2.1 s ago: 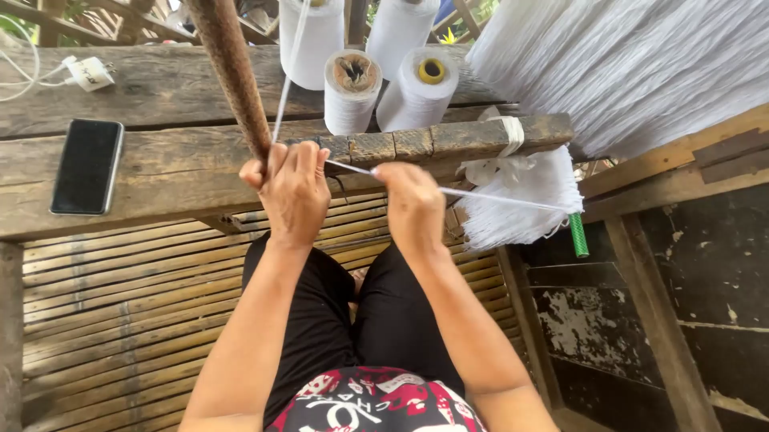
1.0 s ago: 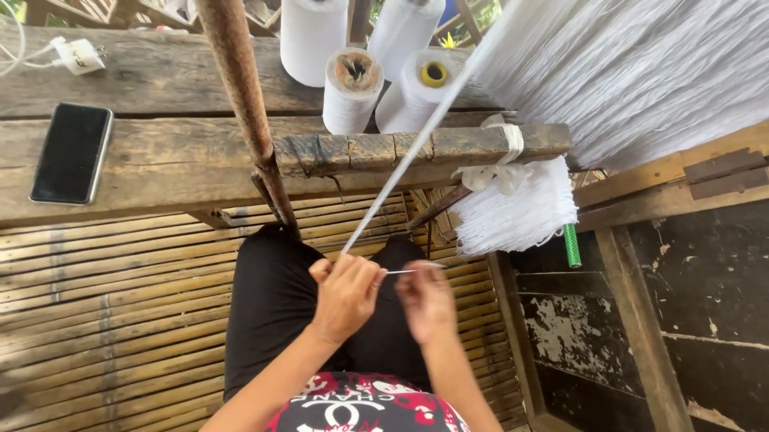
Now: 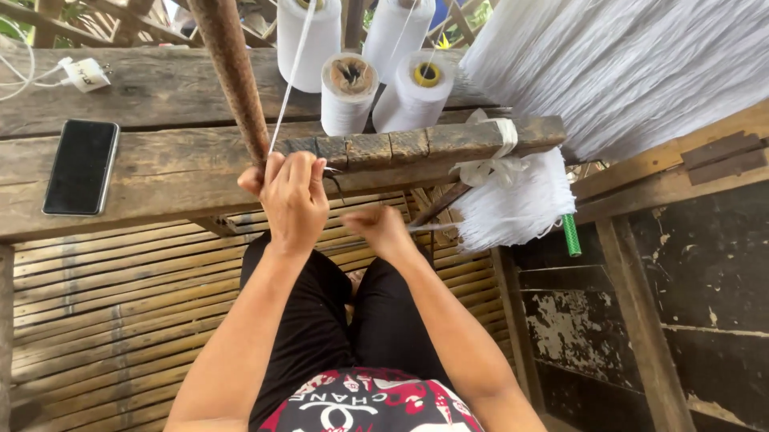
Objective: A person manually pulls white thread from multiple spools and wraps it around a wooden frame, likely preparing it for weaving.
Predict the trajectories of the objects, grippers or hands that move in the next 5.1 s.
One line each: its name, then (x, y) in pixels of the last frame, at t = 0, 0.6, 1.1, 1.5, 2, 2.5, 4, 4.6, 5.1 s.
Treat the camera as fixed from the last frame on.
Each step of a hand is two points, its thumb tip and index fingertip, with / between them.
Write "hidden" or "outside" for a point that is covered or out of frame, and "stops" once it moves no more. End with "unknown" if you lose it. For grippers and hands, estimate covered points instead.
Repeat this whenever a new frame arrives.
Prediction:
white thread strand: (276, 134) (317, 198) (339, 161) (309, 192) (323, 182) (295, 156) (312, 197) (320, 192) (335, 165)
left hand: (324, 161)/(314, 174) (293, 189)/(288, 198) (331, 145)/(316, 162) (354, 217)/(346, 226) (299, 169)/(295, 183) (341, 178)/(333, 187) (291, 187)/(284, 199) (357, 216)/(350, 227) (311, 148)/(307, 166)
right hand: (349, 220)/(341, 219) (685, 231)/(674, 226) (390, 170)/(373, 171) (354, 219)/(350, 217) (714, 171)/(691, 180) (338, 208)/(334, 212) (685, 198)/(677, 204) (359, 220)/(358, 218) (600, 155)/(582, 167)

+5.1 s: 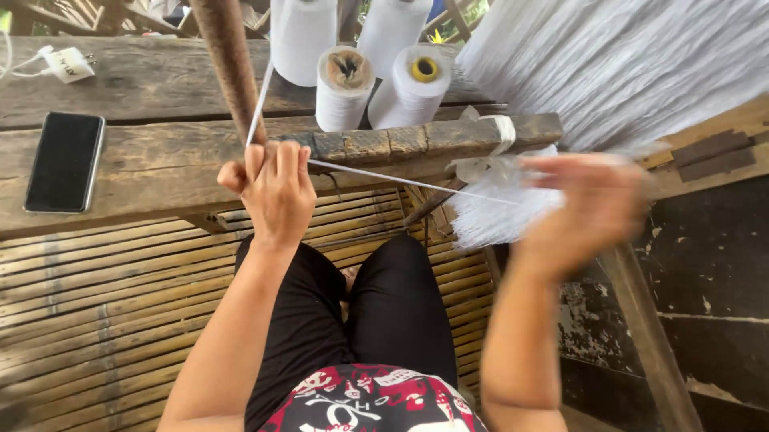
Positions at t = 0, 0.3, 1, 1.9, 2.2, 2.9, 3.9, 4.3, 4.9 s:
white thread strand: (324, 164) (274, 133) (326, 161) (319, 179) (281, 118) (316, 185) (307, 229) (339, 164) (318, 229)
left hand: (300, 146)/(296, 164) (324, 160)/(312, 177) (309, 148)/(299, 161) (296, 169)/(290, 181) (328, 138)/(315, 156) (298, 175)/(288, 182) (289, 222)/(283, 230) (327, 149)/(312, 162) (303, 221)/(294, 229)
right hand: (593, 158)/(574, 169) (362, 203)/(357, 203) (562, 175)/(557, 177) (688, 162)/(672, 173) (376, 179)/(378, 195) (678, 169)/(663, 183) (546, 246)/(543, 250) (389, 177)/(379, 178) (520, 249)/(525, 258)

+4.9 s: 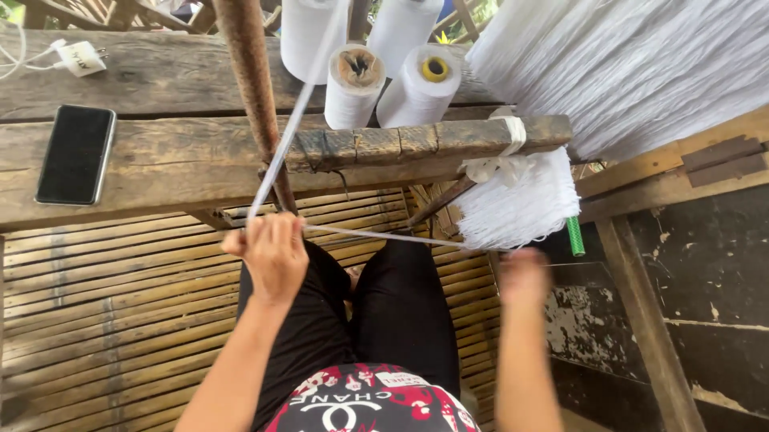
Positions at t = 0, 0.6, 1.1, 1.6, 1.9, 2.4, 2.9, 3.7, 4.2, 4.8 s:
white thread strand: (318, 228) (288, 144) (319, 190) (347, 208) (321, 194) (350, 152) (297, 169) (350, 156) (286, 126) (315, 193)
left hand: (303, 220)/(293, 227) (335, 174)/(324, 184) (323, 208)/(318, 217) (373, 238)/(364, 250) (295, 177)/(289, 195) (337, 132)/(323, 153) (351, 196)/(346, 207) (332, 136)/(322, 153) (337, 151)/(324, 163) (292, 186)/(284, 194)
right hand: (522, 253)/(526, 261) (341, 215)/(342, 210) (446, 252)/(440, 251) (386, 241)/(385, 240) (642, 235)/(633, 233) (395, 165)/(385, 168) (352, 205)/(347, 197) (404, 171)/(390, 168) (339, 219)/(334, 218) (678, 215)/(665, 222)

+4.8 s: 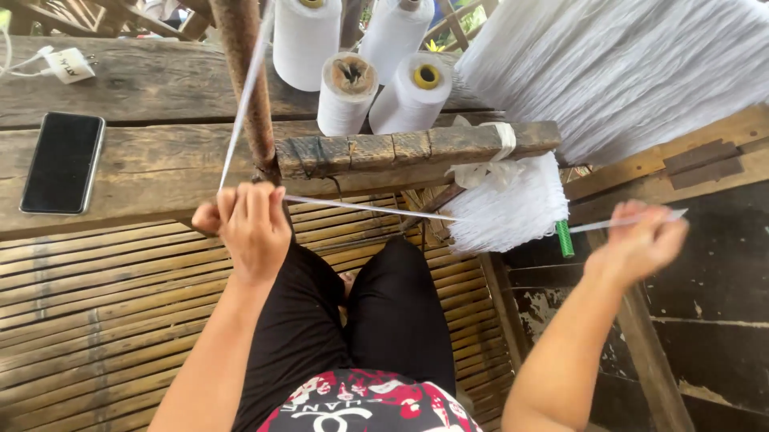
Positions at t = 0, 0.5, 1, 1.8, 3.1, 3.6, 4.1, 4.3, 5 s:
white thread strand: (303, 199) (284, 170) (314, 201) (265, 186) (340, 159) (319, 197) (335, 163) (344, 169) (320, 183)
left hand: (280, 193)/(272, 201) (330, 192)/(320, 208) (296, 188)/(287, 199) (319, 216)/(313, 224) (329, 142)/(315, 159) (359, 224)/(351, 235) (320, 148)/(307, 157) (331, 146)/(318, 164) (300, 175)/(292, 180)
right hand: (658, 214)/(646, 221) (330, 215)/(322, 210) (646, 191)/(641, 206) (455, 260)/(452, 258) (383, 169)/(375, 172) (363, 226)/(360, 225) (545, 176)/(538, 180) (392, 183)/(380, 182) (655, 174)/(637, 183)

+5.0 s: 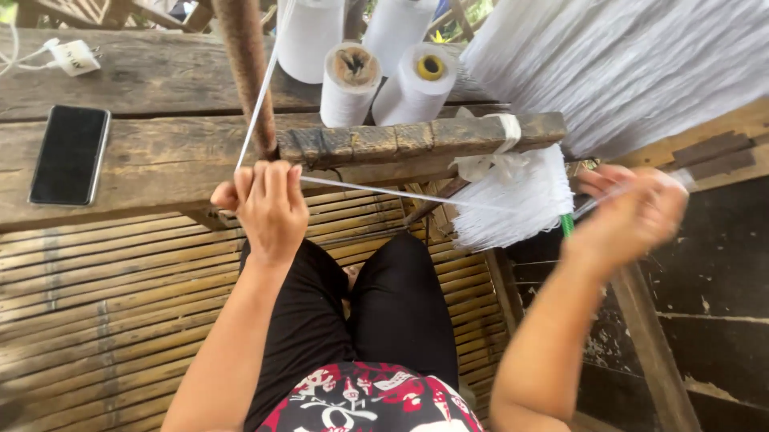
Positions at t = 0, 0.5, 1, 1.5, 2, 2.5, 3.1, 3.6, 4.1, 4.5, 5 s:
white thread strand: (318, 180) (310, 193) (332, 164) (322, 203) (340, 187) (309, 195) (284, 111) (328, 213) (344, 155) (284, 113) (297, 202)
left hand: (298, 171)/(291, 177) (351, 219)/(342, 232) (316, 147)/(306, 159) (358, 229)/(349, 239) (355, 203)/(351, 216) (287, 185)/(280, 196) (332, 136)/(316, 153) (360, 241)/(354, 251) (324, 139)/(315, 153) (329, 139)/(318, 159) (338, 233)/(329, 243)
right hand: (664, 173)/(645, 182) (349, 225)/(346, 221) (547, 175)/(538, 180) (383, 235)/(381, 229) (362, 216)/(354, 210) (650, 234)/(645, 236) (380, 188)/(373, 196) (393, 246)/(392, 245) (444, 155)/(417, 158) (380, 200)/(372, 203) (445, 248)/(453, 251)

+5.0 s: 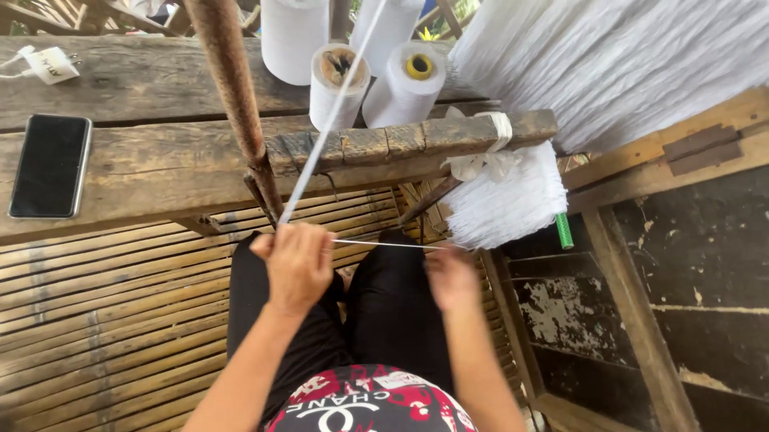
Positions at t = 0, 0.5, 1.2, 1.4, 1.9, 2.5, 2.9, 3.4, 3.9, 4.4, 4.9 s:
white thread strand: (291, 204) (340, 152) (318, 198) (333, 230) (338, 155) (322, 196) (312, 185) (338, 157) (313, 188) (314, 173) (342, 158)
left hand: (333, 234)/(325, 244) (322, 137)/(316, 151) (357, 226)/(350, 236) (317, 227)/(314, 234) (322, 138)/(313, 153) (358, 220)/(351, 232) (285, 167)/(283, 185) (328, 137)/(314, 154) (357, 213)/(348, 226) (285, 160)/(281, 178) (335, 131)/(320, 151)
right hand: (441, 246)/(449, 249) (383, 165)/(373, 165) (360, 223)/(359, 221) (480, 248)/(489, 250) (384, 174)/(372, 178) (371, 218)/(369, 217) (690, 199)/(678, 206) (383, 169)/(372, 174) (360, 216)/(358, 212) (707, 166)/(705, 177) (373, 176)/(364, 176)

